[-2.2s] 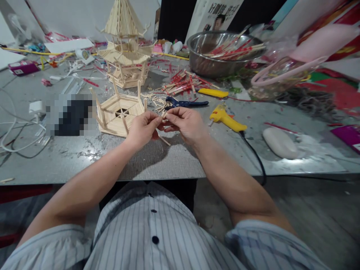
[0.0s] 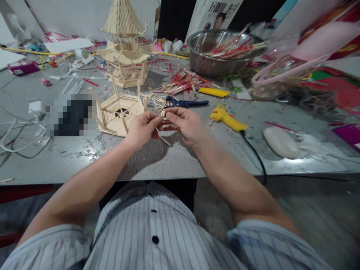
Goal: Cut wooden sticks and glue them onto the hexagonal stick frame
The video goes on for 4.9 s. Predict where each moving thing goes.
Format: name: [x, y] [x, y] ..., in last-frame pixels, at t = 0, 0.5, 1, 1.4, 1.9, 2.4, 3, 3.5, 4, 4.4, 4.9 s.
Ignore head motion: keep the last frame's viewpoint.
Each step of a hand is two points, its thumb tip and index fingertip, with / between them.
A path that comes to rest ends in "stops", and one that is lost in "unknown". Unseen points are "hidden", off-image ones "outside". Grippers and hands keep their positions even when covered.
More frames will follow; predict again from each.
small wooden stick piece: [163, 116] [164, 118] [162, 118] [162, 118] [161, 119] [162, 118] [163, 117] [162, 118] [161, 119] [149, 125] [138, 128]
left hand: [161, 118]/[160, 123] [165, 119]/[164, 126] [161, 119]/[159, 121] [161, 119]/[160, 122] [161, 120]/[161, 124] [161, 119]/[161, 123] [157, 124]/[164, 113] [159, 119]/[159, 121] [157, 114]/[156, 110] [121, 109]/[120, 97] [126, 130]/[128, 125]
right hand: [162, 113]/[163, 115] [161, 117]/[164, 117] [160, 117]/[162, 118] [159, 118]/[161, 118] [159, 119]/[161, 120] [160, 118]/[161, 118] [161, 114]/[166, 114] [159, 120]/[162, 117] [158, 118]/[163, 121] [147, 125]/[153, 129] [140, 126]/[139, 128]

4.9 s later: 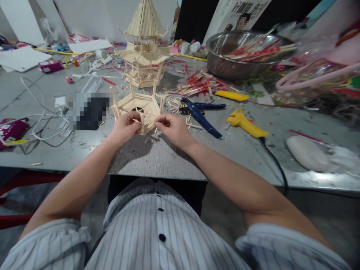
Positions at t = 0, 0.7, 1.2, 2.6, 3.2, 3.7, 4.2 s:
left hand: [141, 127]/[144, 122] [147, 128]/[145, 124] stops

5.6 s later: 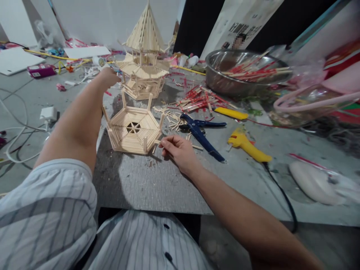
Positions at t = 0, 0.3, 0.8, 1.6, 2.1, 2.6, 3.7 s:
wooden stick pagoda model: [144, 62] [144, 61] [141, 65] [150, 65] stops

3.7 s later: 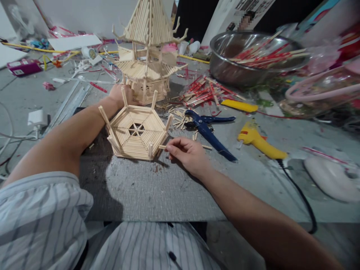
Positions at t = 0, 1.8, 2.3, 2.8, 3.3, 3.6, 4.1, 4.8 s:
small wooden stick piece: [161, 148] [157, 153] stops
wooden stick pagoda model: [148, 58] [135, 56] stops
left hand: [146, 103]/[129, 98] [59, 56]/[58, 62] [133, 142]/[139, 134] [147, 158]/[152, 159] [152, 158]/[153, 161] stops
right hand: [164, 148]/[167, 149] [158, 156]/[158, 157] stops

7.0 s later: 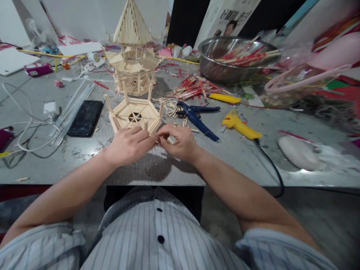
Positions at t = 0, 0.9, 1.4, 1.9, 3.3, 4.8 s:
small wooden stick piece: [156, 139] [154, 135] [154, 134] [152, 129] [156, 130] [157, 131]
yellow hot glue gun: [239, 126] [239, 126] [234, 120] hidden [204, 131] [204, 132]
left hand: [155, 142]/[152, 140] [155, 139]/[154, 141] [152, 139]/[156, 135] [154, 129]/[150, 126] [156, 128]/[149, 134] [157, 128]/[149, 134]
right hand: [158, 138]/[157, 141] [229, 110]/[231, 112] [234, 128]/[237, 123] unknown

